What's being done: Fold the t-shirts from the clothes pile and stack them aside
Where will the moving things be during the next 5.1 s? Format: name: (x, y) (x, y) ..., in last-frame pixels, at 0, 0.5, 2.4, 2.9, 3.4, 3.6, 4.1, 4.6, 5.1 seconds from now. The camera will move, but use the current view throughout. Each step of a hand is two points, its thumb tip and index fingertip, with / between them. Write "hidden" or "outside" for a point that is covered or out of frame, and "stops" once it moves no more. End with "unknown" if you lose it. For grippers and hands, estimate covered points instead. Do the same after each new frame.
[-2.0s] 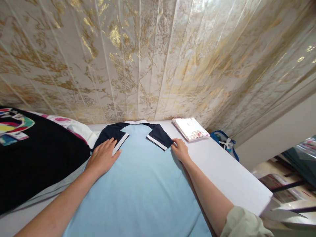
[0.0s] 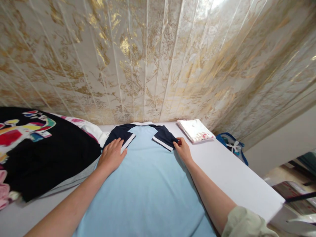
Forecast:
light blue t-shirt with navy sleeves: (146, 176) (145, 177) (153, 170) (145, 174) (145, 175) (145, 176) (148, 176) (141, 177) (140, 180)
right hand: (175, 143)/(176, 141) (175, 143)/(175, 144) (166, 149)/(163, 139) (162, 154)/(156, 147) (160, 163)/(155, 156) (159, 164)/(155, 157) (171, 163)/(168, 162) (168, 162)/(169, 162) (166, 162)/(167, 163)

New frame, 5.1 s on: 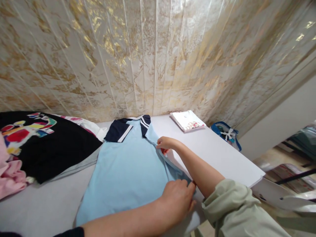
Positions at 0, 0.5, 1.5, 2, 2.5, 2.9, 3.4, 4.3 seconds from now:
light blue t-shirt with navy sleeves: (133, 165) (130, 167) (125, 169) (130, 171) (131, 170) (133, 172) (129, 173) (122, 169)
left hand: (193, 203)/(193, 187) (180, 200)/(186, 196) (150, 236)/(162, 220) (145, 140)/(148, 138) (143, 140)/(147, 135) (142, 138)/(145, 132) (142, 152)/(144, 151) (102, 152)/(101, 153)
right hand: (157, 149)/(158, 150) (157, 150)/(157, 152) (144, 136)/(144, 134) (169, 191)/(170, 192) (176, 200)/(180, 206) (165, 178)/(162, 168) (150, 182)/(147, 165) (104, 142)/(108, 136)

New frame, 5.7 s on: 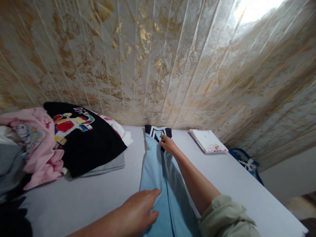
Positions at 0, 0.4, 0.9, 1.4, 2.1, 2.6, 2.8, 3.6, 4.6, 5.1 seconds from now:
light blue t-shirt with navy sleeves: (162, 176) (162, 178) (161, 180) (162, 178) (162, 176) (162, 175) (162, 176) (165, 183) stops
left hand: (158, 216)/(164, 201) (156, 183)/(153, 189) (150, 145)/(147, 150) (155, 145)/(153, 141) (158, 156)/(160, 150) (158, 154)/(160, 149) (156, 154)/(160, 148) (161, 182)/(165, 177) (161, 170)/(160, 172) (159, 165)/(162, 166)
right hand: (161, 143)/(160, 138) (163, 148)/(159, 143) (160, 152)/(158, 146) (171, 146)/(167, 143) (163, 145)/(163, 144) (166, 151)/(161, 145) (164, 152)/(161, 145) (171, 178)/(164, 176) (165, 168)/(165, 169) (168, 166)/(162, 166)

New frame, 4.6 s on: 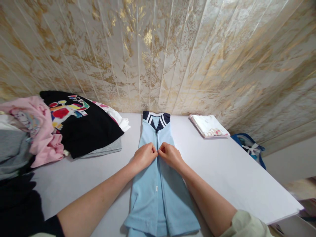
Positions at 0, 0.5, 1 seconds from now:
left hand: (155, 152)/(154, 154) (153, 148)/(157, 149) (154, 141)/(161, 137)
right hand: (160, 151)/(160, 152) (163, 149)/(157, 149) (161, 151)/(154, 150)

